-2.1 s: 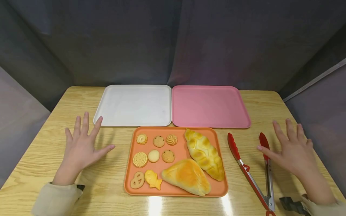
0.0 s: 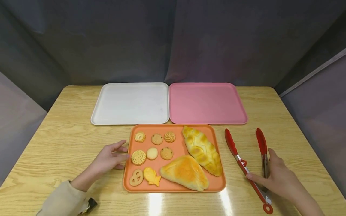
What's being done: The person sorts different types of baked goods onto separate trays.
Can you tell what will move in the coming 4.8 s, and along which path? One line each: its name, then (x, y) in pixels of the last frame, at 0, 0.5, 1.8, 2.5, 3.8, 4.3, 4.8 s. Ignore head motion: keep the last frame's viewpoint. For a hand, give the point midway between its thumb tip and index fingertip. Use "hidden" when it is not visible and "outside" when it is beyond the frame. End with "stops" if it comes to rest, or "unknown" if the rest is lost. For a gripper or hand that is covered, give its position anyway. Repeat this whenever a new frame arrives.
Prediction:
red-tipped metal tongs: (254, 169) (254, 169) (256, 164) (260, 158) (263, 154) (261, 157) (255, 160)

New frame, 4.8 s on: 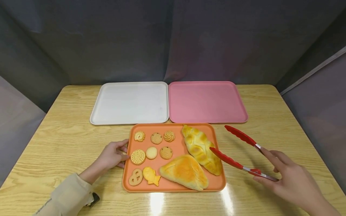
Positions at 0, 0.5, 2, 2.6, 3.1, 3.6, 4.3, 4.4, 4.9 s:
red-tipped metal tongs: (255, 160) (249, 164) (243, 167) (235, 164) (231, 164) (232, 164) (233, 159) (234, 158) (231, 149)
braided oval bread: (202, 150) (202, 150) (202, 150) (202, 150) (202, 148) (201, 147) (203, 141) (203, 140) (201, 132)
right hand: (258, 162) (256, 166) (249, 168) (238, 165) (234, 164) (234, 165) (236, 161) (236, 160) (236, 150)

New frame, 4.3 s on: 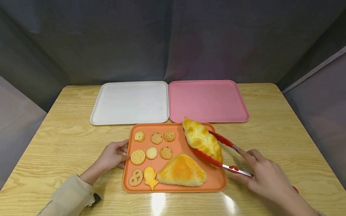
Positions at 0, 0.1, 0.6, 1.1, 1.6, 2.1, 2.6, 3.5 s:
red-tipped metal tongs: (234, 159) (234, 158) (232, 149) (227, 138) (222, 128) (216, 120) (206, 114) (188, 99)
braided oval bread: (203, 141) (203, 140) (201, 132) (198, 122) (193, 114) (188, 108) (179, 103) (164, 91)
right hand: (237, 161) (237, 160) (236, 150) (233, 140) (227, 130) (221, 123) (211, 115) (194, 101)

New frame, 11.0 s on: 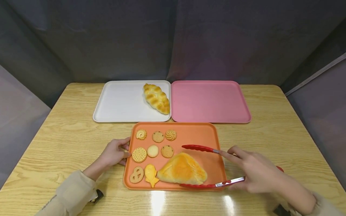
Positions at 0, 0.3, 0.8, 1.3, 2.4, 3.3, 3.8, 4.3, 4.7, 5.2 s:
red-tipped metal tongs: (222, 168) (219, 168) (216, 168) (215, 169) (217, 165) (217, 151) (213, 141) (207, 131) (202, 123) (194, 114)
triangular golden pastry: (182, 169) (182, 169) (182, 169) (182, 169) (184, 162) (183, 148) (179, 137) (175, 127) (170, 120) (162, 110)
right hand: (224, 168) (221, 168) (219, 168) (219, 169) (222, 165) (222, 152) (218, 143) (214, 133) (208, 126) (201, 117)

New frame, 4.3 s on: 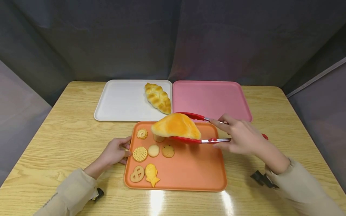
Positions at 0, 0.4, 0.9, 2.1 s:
red-tipped metal tongs: (209, 131) (204, 123) (195, 114) (167, 97)
triangular golden pastry: (176, 127) (172, 120) (164, 110) (139, 93)
right hand: (215, 134) (210, 126) (203, 117) (175, 100)

